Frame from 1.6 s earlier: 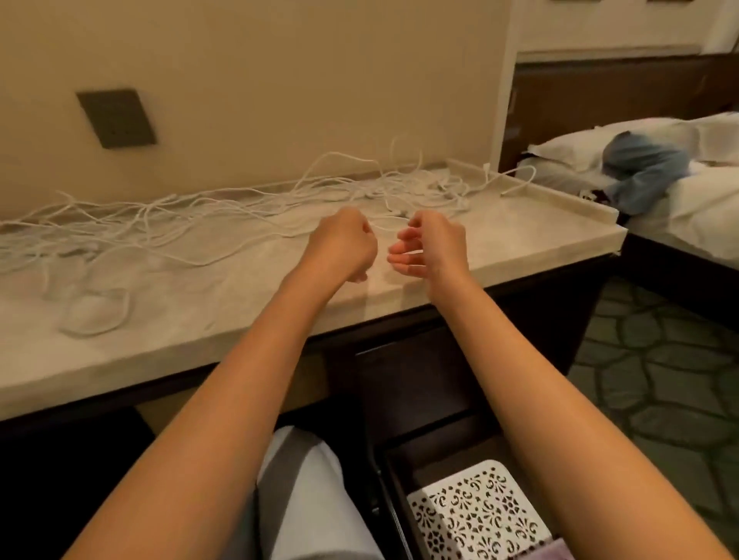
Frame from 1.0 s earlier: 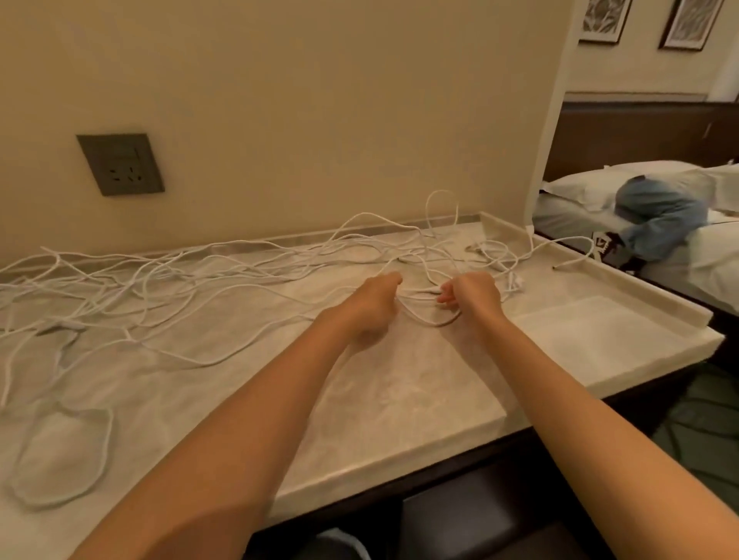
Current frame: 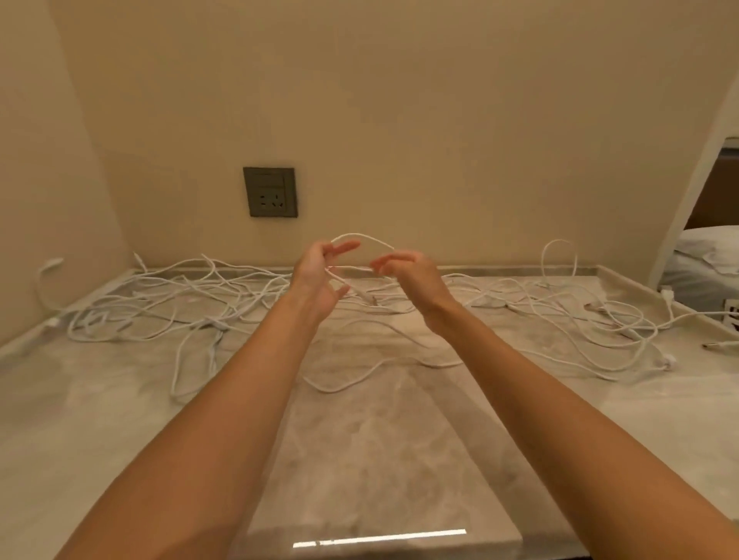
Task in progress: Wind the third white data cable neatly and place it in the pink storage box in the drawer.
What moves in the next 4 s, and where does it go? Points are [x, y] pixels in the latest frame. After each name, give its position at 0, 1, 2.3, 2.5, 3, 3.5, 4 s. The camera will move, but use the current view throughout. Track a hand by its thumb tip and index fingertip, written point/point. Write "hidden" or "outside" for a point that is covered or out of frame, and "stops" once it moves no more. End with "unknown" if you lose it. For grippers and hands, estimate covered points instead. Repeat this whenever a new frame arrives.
white USB data cable: [360, 237] [315, 248] [348, 246] [361, 265] [361, 289] [399, 283] [381, 286]
left hand: [334, 249]/[360, 245] [297, 236]/[291, 257] [321, 217]/[324, 237] [335, 220]/[340, 244] [354, 274]/[353, 297] [379, 279]/[377, 297] [374, 249]/[366, 254]
right hand: [381, 269]/[366, 266] [328, 272]/[322, 270] [367, 224]/[362, 286] [373, 233]/[370, 299] [393, 222]/[392, 273] [423, 225]/[411, 264] [387, 234]/[386, 308]

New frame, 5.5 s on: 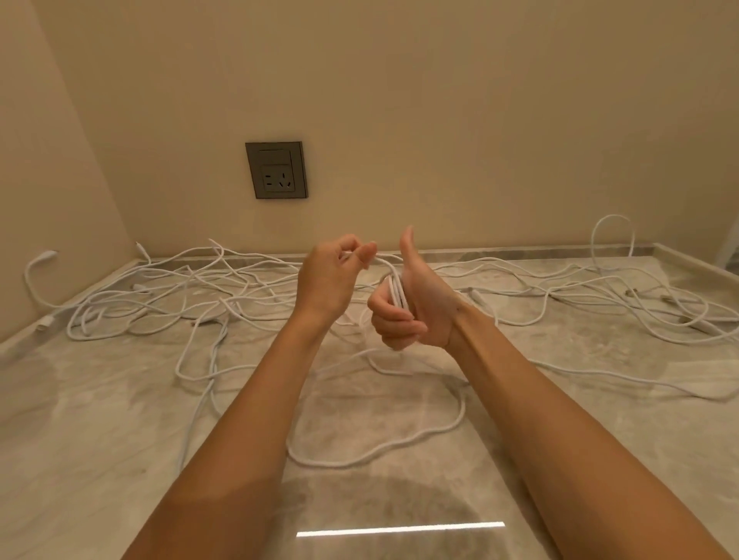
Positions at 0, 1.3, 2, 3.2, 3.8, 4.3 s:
white USB data cable: [396, 289] [463, 254] [408, 290] [471, 260] [422, 296] [434, 278]
left hand: [377, 238]/[366, 264] [406, 275]/[390, 285] [392, 228]/[376, 267] [384, 273]/[382, 271] [364, 232]/[371, 246] [393, 303]/[401, 296]
right hand: [401, 230]/[403, 317] [462, 188]/[419, 247] [414, 219]/[405, 308] [450, 218]/[419, 257] [411, 233]/[430, 325] [491, 215]/[424, 221]

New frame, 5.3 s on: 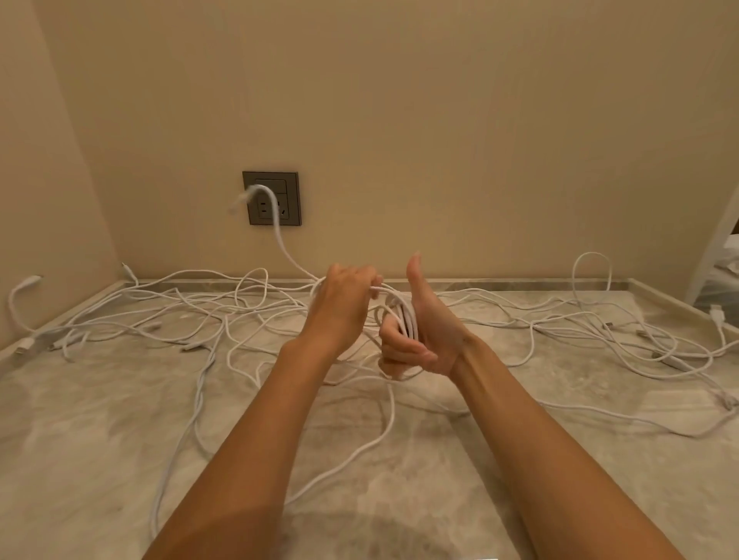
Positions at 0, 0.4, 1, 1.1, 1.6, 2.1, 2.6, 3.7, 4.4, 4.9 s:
white USB data cable: [403, 314] [419, 307] [409, 322] [404, 323] [385, 319] [344, 307] [337, 311] [343, 327] [329, 322] [361, 309]
left hand: [367, 280]/[373, 290] [327, 320]/[336, 319] [305, 310]/[311, 300] [303, 316]/[313, 302] [297, 318]/[316, 335] [338, 272]/[357, 302] [338, 273]/[344, 316] [320, 282]/[318, 327] [306, 289]/[316, 312] [343, 334]/[336, 345]
right hand: [405, 256]/[411, 346] [484, 258]/[456, 290] [413, 257]/[413, 318] [401, 255]/[409, 322] [399, 264]/[385, 296] [354, 253]/[345, 323] [327, 261]/[325, 339] [355, 269]/[329, 306] [344, 298]/[344, 315] [379, 290]/[375, 303]

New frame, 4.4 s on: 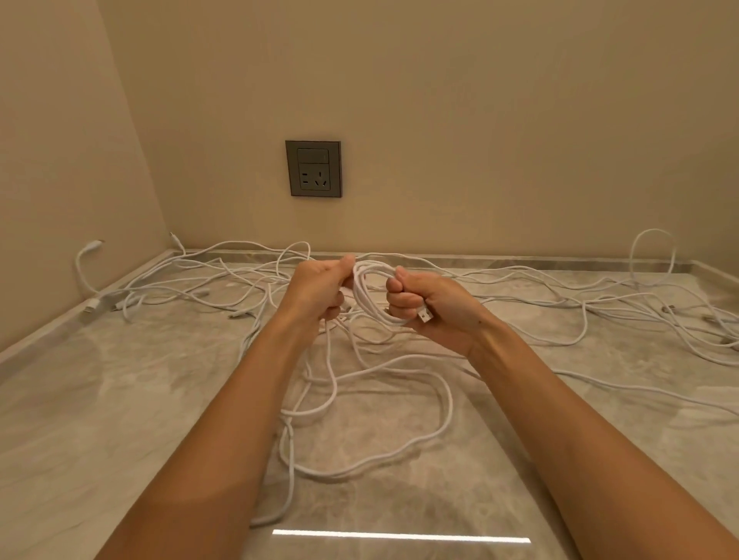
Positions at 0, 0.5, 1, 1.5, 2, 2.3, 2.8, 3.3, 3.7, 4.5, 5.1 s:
white USB data cable: [376, 291] [407, 280] [408, 283] [386, 304] [389, 265] [405, 262] [412, 280] [389, 312] [418, 268] [430, 276] [386, 315]
left hand: [353, 258]/[364, 281] [389, 304]/[381, 315] [410, 308]/[390, 314] [391, 252]/[385, 261] [374, 268]/[383, 289] [393, 279]/[385, 292] [412, 273]/[400, 273] [405, 265]/[384, 268] [393, 279]/[402, 298] [444, 290]/[422, 282] [398, 272]/[374, 282]
right hand: [392, 267]/[395, 283] [426, 261]/[423, 274] [422, 259]/[423, 275] [391, 291]/[395, 313] [396, 256]/[376, 270] [422, 253]/[415, 270] [421, 261]/[417, 281] [394, 294]/[390, 321] [419, 263]/[413, 281] [448, 264]/[439, 287] [390, 306]/[378, 322]

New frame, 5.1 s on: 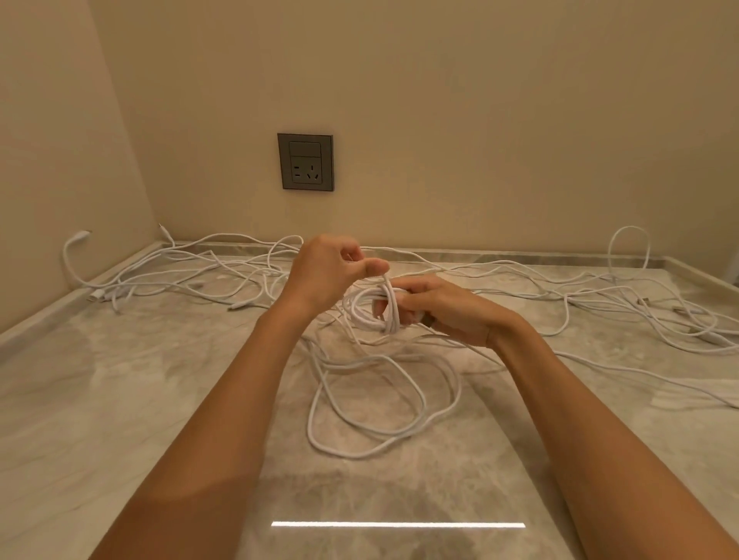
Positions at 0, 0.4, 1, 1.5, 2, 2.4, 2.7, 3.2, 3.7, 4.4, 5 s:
white USB data cable: [379, 305] [405, 267] [414, 291] [410, 305] [398, 315] [398, 316] [401, 316] [408, 310] [411, 308] [409, 309] [399, 281]
left hand: [390, 264]/[367, 273] [384, 278]/[385, 302] [404, 290]/[399, 289] [402, 299]/[399, 298] [386, 306]/[384, 304] [384, 306]/[383, 307] [389, 300]/[387, 299] [395, 294]/[395, 306] [400, 300]/[396, 304] [397, 296]/[394, 308] [391, 291]/[402, 262]
right hand: [383, 296]/[371, 311] [422, 243]/[404, 264] [418, 269]/[408, 281] [410, 279]/[398, 293] [396, 295]/[393, 309] [391, 300]/[392, 315] [386, 298]/[385, 320] [401, 298]/[405, 313] [417, 317]/[413, 319] [412, 313]/[409, 313] [402, 286]/[391, 278]

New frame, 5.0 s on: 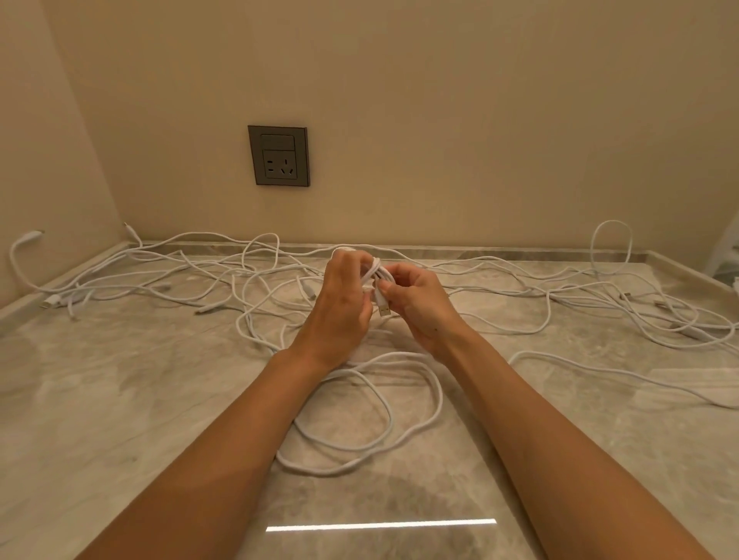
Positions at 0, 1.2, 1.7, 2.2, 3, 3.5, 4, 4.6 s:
white USB data cable: [374, 281] [352, 280] [340, 305] [386, 431] outside outside outside outside
left hand: [366, 291]/[375, 261] [333, 269]/[340, 263] [303, 282]/[306, 304] [349, 417]/[367, 398] outside outside outside outside
right hand: [378, 285]/[367, 278] [369, 284]/[361, 284] [349, 306]/[344, 300] [386, 432]/[387, 412] outside outside outside outside

